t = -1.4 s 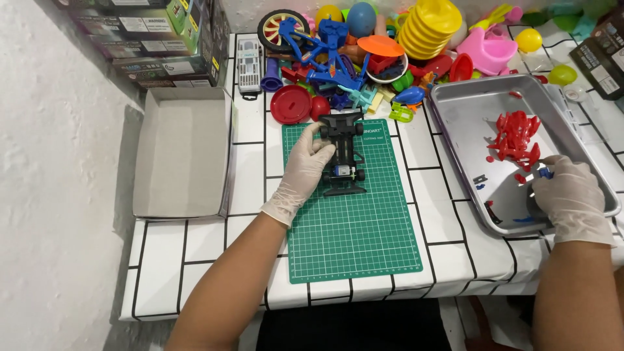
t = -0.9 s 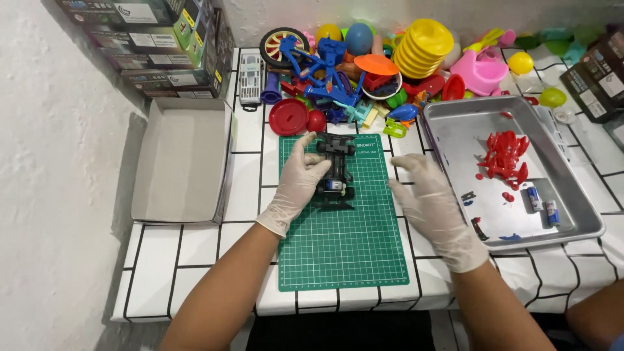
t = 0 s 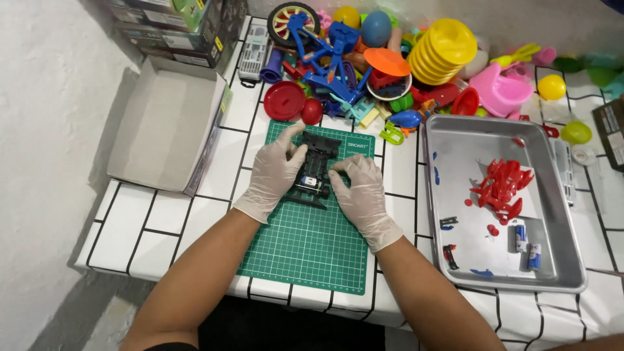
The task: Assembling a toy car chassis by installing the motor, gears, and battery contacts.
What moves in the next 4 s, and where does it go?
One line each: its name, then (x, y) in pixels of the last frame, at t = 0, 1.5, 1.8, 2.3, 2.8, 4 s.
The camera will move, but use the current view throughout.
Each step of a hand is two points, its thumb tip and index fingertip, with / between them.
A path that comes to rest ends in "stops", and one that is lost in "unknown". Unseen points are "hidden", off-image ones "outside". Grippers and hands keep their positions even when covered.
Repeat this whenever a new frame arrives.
small black battery contact piece: (449, 222) (449, 222) (449, 222) (449, 222) (444, 220) (306, 163)
left hand: (305, 148)/(304, 127) (299, 146)/(301, 127) (300, 146)/(302, 123) (299, 148)/(305, 133) (293, 142)/(300, 126) (290, 145)/(296, 133)
right hand: (332, 173)/(333, 172) (327, 172)/(328, 170) (335, 163)/(334, 161) (456, 212)/(447, 196) (457, 223)/(451, 217) (311, 167)/(312, 156)

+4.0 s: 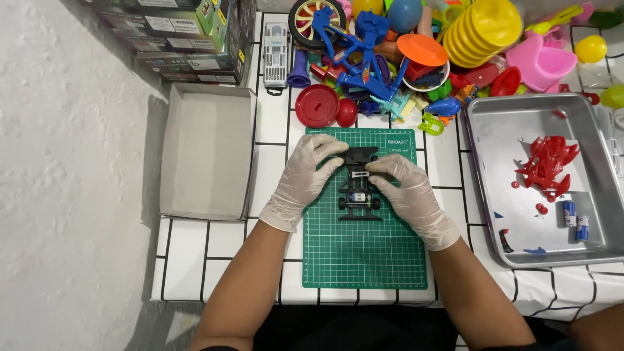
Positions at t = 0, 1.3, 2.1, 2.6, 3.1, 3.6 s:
black toy car chassis: (359, 184) (361, 183) (360, 183) (360, 183) (360, 183) (371, 168)
left hand: (344, 160)/(348, 147) (358, 175)/(362, 153) (360, 176)/(362, 154) (347, 155)/(348, 131) (346, 157)/(340, 140) (362, 162)/(363, 146)
right hand: (366, 179)/(366, 168) (370, 178)/(368, 170) (369, 171)/(380, 177) (389, 167)/(388, 154) (376, 166)/(381, 155) (391, 153)/(392, 147)

